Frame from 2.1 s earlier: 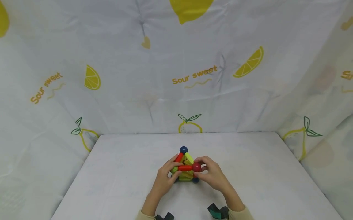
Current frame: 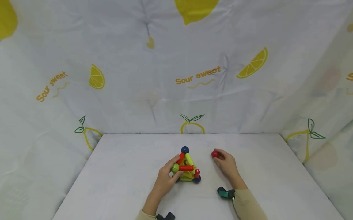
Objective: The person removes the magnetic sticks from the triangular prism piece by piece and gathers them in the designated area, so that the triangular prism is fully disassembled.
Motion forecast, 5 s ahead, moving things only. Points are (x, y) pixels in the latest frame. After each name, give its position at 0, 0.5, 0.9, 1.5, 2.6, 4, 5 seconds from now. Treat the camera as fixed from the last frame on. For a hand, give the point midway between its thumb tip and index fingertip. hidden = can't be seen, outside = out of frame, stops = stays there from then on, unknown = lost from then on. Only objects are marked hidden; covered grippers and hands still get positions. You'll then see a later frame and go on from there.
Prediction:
red magnetic ball: (215, 155) (215, 153) (204, 151) stops
short red magnetic stick: (186, 168) (186, 168) (186, 168) (186, 168) (186, 168) (221, 157) (220, 155)
right hand: (219, 154) (221, 153) (222, 154) (205, 162) (192, 170) (228, 157) (232, 152)

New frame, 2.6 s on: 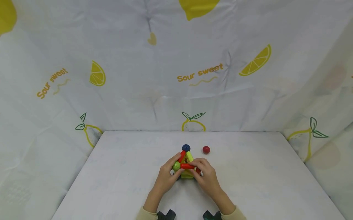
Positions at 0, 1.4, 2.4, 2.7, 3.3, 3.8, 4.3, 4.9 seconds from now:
short red magnetic stick: (188, 166) (223, 155) stops
right hand: (193, 168) (229, 156) (233, 151) (224, 152) (200, 159) (194, 161) (194, 160) (199, 156)

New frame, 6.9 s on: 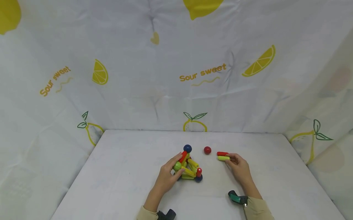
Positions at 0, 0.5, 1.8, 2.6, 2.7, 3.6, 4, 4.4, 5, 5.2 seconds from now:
short red magnetic stick: (199, 172) (199, 172) (199, 172) (201, 172) (203, 172) (218, 162) (221, 161) stops
right hand: (231, 158) (232, 159) (207, 169) (205, 172) (207, 172) (225, 161) (229, 162) (230, 163) (233, 163) (235, 161)

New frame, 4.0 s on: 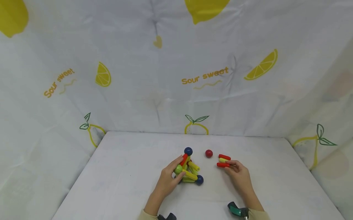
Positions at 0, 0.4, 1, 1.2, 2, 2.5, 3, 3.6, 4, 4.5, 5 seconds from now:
long yellow magnetic stick: (194, 166) (194, 166) (194, 166) (194, 166) (194, 166) (194, 166) (195, 166) (200, 164) (207, 161) (238, 160) (248, 160)
right hand: (231, 165) (232, 166) (235, 166) (236, 165) (213, 165) (200, 167) (199, 168) (206, 165) (217, 161) (248, 159) (259, 160)

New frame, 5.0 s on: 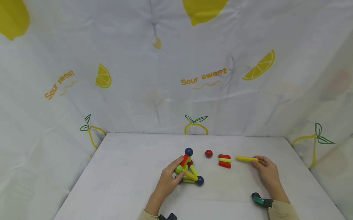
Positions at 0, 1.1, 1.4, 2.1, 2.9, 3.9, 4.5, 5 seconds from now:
magnetic stick-and-ball prism: (188, 172) (187, 172) (187, 172) (185, 181) stops
dark blue magnetic ball: (189, 152) (189, 152) (189, 152) (196, 168) (197, 168) (206, 163) (200, 158) (199, 157)
short lime-green magnetic stick: hidden (190, 160) (190, 160) (196, 176) hidden (196, 176) stops
right hand: (258, 159) (261, 159) (263, 158) (235, 160) (196, 171) (207, 163) (202, 157) (202, 156)

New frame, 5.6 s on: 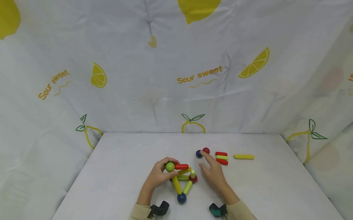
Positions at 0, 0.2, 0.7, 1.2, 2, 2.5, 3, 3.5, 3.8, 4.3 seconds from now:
short lime-green magnetic stick: (193, 174) (193, 174) (193, 173) (195, 173) (219, 165) stops
right hand: (204, 158) (202, 163) (195, 172) (198, 173) (227, 165) (231, 166) (231, 166) (233, 164) (222, 164) (196, 167)

